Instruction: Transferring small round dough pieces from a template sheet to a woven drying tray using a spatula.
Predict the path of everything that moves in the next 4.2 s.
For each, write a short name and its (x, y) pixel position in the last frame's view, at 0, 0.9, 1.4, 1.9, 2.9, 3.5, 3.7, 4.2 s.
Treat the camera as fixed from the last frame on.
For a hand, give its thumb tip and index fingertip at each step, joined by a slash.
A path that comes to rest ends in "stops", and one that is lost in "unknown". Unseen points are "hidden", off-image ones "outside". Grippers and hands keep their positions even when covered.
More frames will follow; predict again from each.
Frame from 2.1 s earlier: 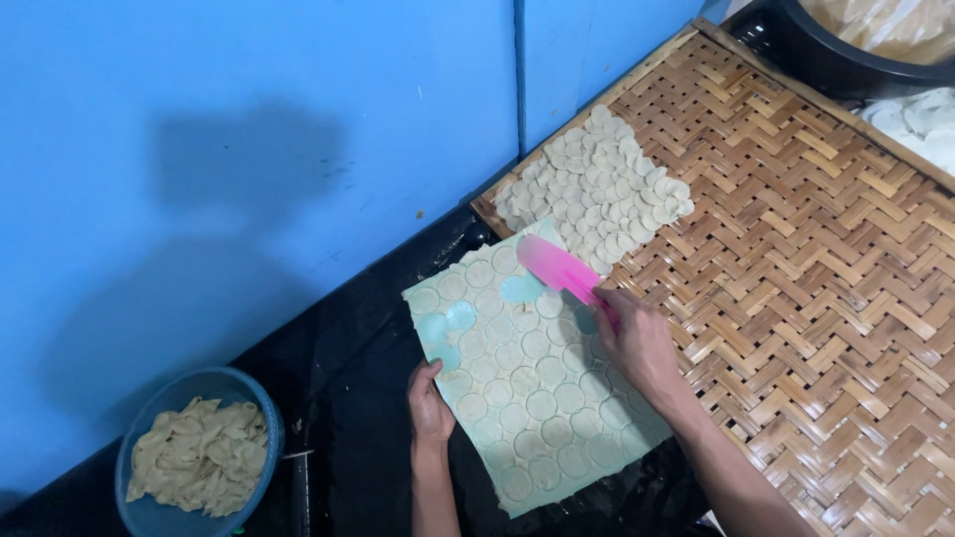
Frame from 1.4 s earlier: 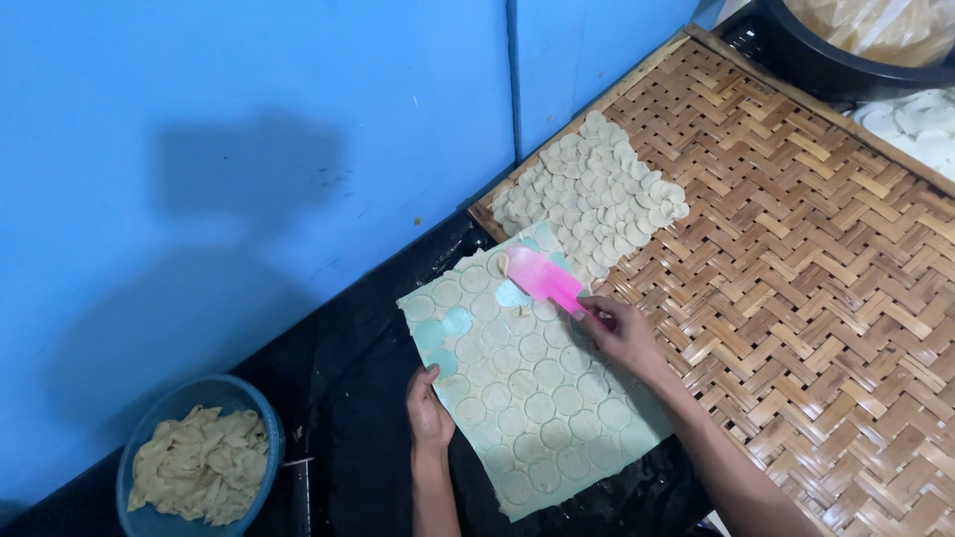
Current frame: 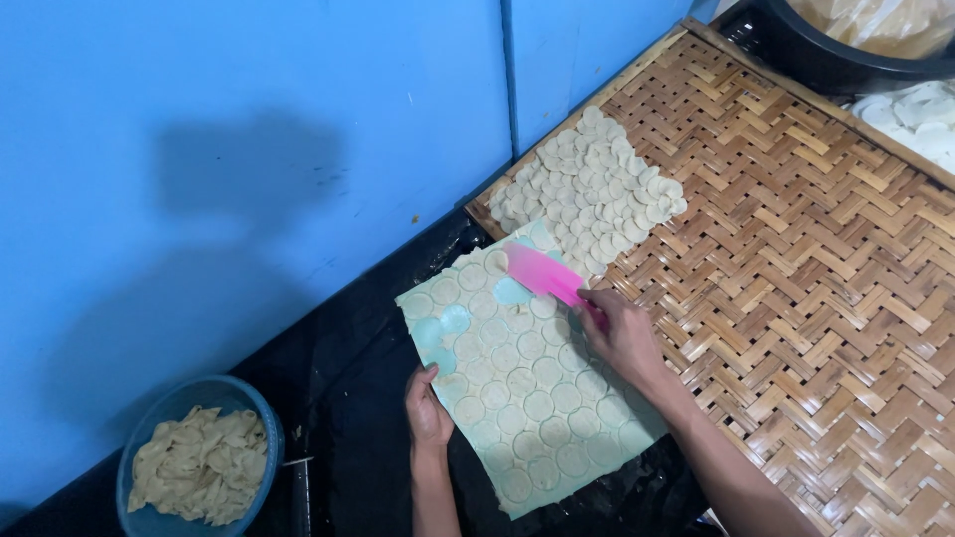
pink spatula: (549, 277) (543, 283) (555, 281) (711, 192) (599, 267) (598, 272) (596, 271) (582, 271)
round dough piece: (497, 261) (498, 265) (510, 256) (673, 165) (664, 174) stops
right hand: (581, 310)/(582, 293) (575, 314)/(575, 300) (592, 318)/(580, 314) (729, 227)/(737, 217) (627, 309)/(633, 290) (622, 312)/(626, 300) (620, 310)/(622, 299) (608, 308)/(609, 299)

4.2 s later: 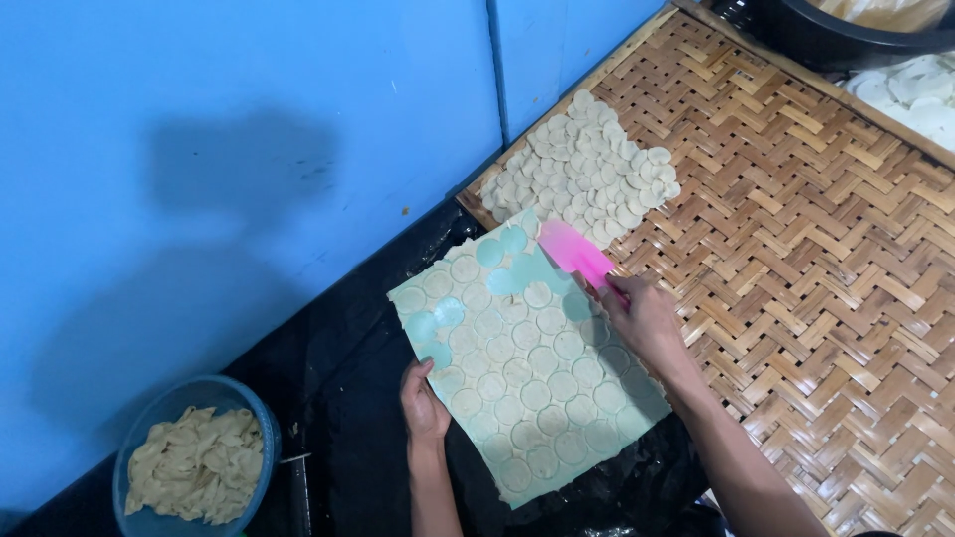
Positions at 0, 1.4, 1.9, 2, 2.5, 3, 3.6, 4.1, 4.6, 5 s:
pink spatula: (579, 257) (590, 236) (724, 181) (718, 181) (734, 175) (545, 290) (528, 282) (529, 278) (532, 290) (527, 279)
round dough piece: (533, 224) (558, 202) (689, 153) (681, 155) (680, 160) hidden hidden hidden hidden hidden
right hand: (606, 293)/(607, 284) (617, 286)/(610, 279) (749, 218)/(764, 213) (740, 216)/(752, 215) (752, 209)/(768, 204) (587, 332)/(593, 315) (565, 324)/(571, 309) (568, 320)/(577, 307) (573, 325)/(580, 313) (569, 317)/(575, 306)

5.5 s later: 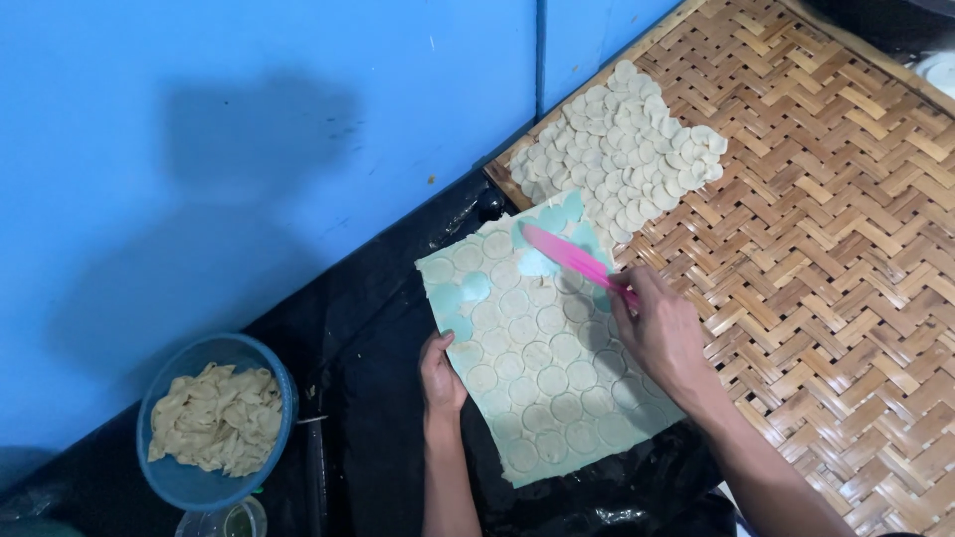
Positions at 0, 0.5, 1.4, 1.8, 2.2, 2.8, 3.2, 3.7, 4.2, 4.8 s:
pink spatula: (570, 257) (552, 249) (552, 245) (552, 248) (550, 253) (749, 133) (744, 134) (758, 116) (585, 262) (539, 262)
round dough piece: (497, 245) (497, 245) (497, 245) (496, 245) (500, 241) (706, 108) (696, 119) (692, 121) hidden hidden
right hand: (612, 294)/(618, 287) (598, 283)/(601, 272) (599, 276)/(602, 267) (594, 272)/(596, 265) (596, 283)/(589, 277) (772, 170)/(786, 166) (770, 165)/(782, 159) (782, 169)/(794, 156) (625, 303)/(627, 284) (579, 300)/(579, 288)

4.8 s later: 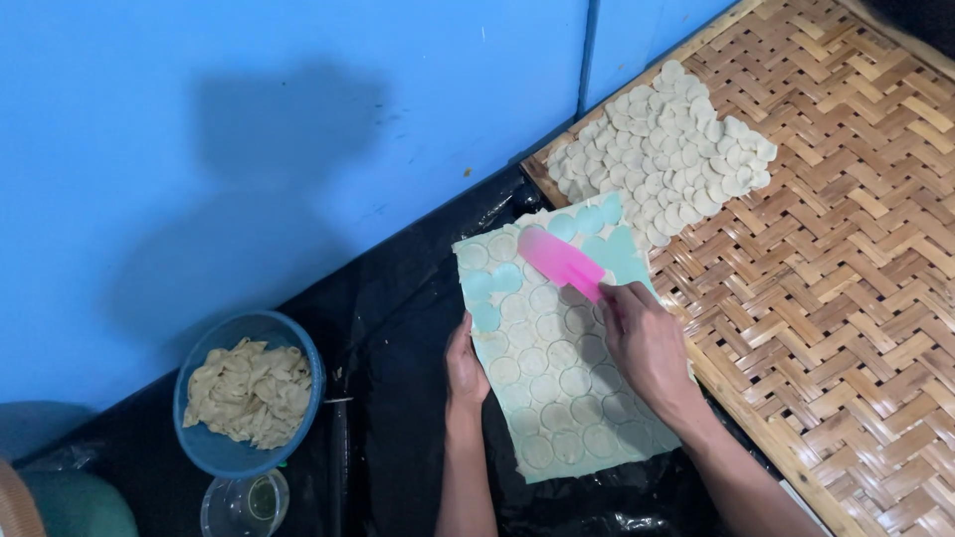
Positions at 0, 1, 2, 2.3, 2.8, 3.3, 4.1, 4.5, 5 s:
pink spatula: (566, 263) (564, 259) (572, 262) (569, 259) (562, 265) (567, 264) (558, 264) (558, 273) (772, 165)
round dough piece: (503, 248) (503, 248) (503, 248) (503, 248) (503, 248) (503, 248) (509, 254) (509, 259) (729, 129)
right hand: (603, 303)/(604, 291) (605, 302)/(602, 283) (616, 306)/(613, 284) (615, 305)/(611, 285) (606, 304)/(604, 288) (609, 304)/(609, 289) (603, 296)/(601, 283) (606, 304)/(592, 299) (797, 213)/(804, 203)

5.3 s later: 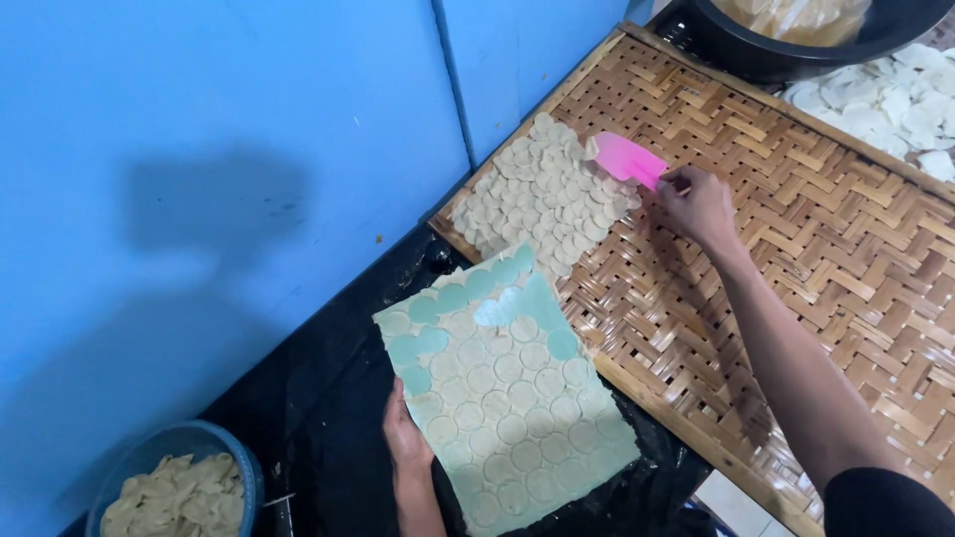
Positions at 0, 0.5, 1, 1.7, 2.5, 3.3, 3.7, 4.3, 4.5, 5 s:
pink spatula: (631, 161) (636, 149) (555, 240) (445, 326) (445, 330) (607, 133) (590, 123) (594, 120) (599, 122) (575, 281)
round dough piece: (394, 324) (394, 324) (394, 324) (394, 324) (397, 325) (569, 119) (552, 111) (558, 111) hidden hidden
right hand: (662, 184)/(667, 180) (666, 165)/(671, 161) (594, 275)/(596, 262) (489, 349)/(487, 333) (491, 350)/(485, 342) (631, 160)/(639, 152) (610, 147)/(615, 143) (628, 143)/(620, 122) (632, 148)/(632, 135) (615, 319)/(618, 300)

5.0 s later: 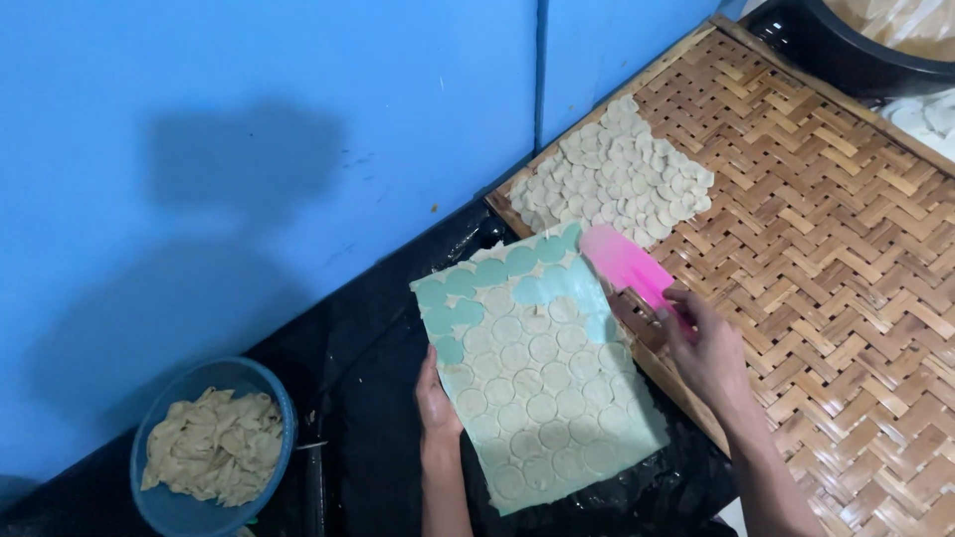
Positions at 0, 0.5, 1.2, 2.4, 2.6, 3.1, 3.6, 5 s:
pink spatula: (630, 267) (561, 298) (546, 290) (513, 295) (533, 292) (560, 296) (564, 297) (540, 304)
right hand: (667, 310)/(672, 291) (604, 334)/(606, 315) (593, 324)/(588, 304) (560, 328)/(556, 311) (577, 323)/(575, 309) (601, 324)/(601, 306) (611, 325)/(611, 309) (585, 323)/(581, 319)

